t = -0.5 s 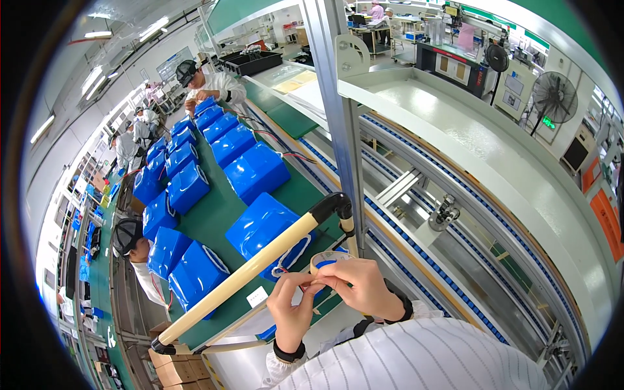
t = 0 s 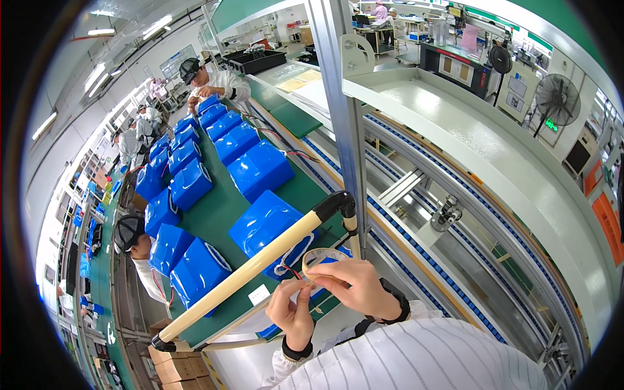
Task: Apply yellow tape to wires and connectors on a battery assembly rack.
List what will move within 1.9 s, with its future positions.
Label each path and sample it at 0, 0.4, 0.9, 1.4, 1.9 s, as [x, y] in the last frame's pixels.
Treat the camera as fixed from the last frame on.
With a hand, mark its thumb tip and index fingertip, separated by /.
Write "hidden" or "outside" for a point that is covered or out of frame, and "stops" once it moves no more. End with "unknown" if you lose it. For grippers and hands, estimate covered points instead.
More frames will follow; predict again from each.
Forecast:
roll of yellow tape: [325, 262] [335, 262] [339, 271] [353, 249] [361, 252]
red and black battery wires: [297, 276] [298, 271] [297, 271] [301, 272] [309, 282]
left hand: [310, 286]/[306, 284] [310, 282]/[304, 277] [324, 282]/[320, 280] [331, 290]/[332, 288] [349, 308]/[349, 305]
right hand: [319, 280]/[316, 268] [324, 279]/[322, 274] [330, 277]/[330, 271] [349, 250]/[348, 247] [366, 258]/[367, 239]

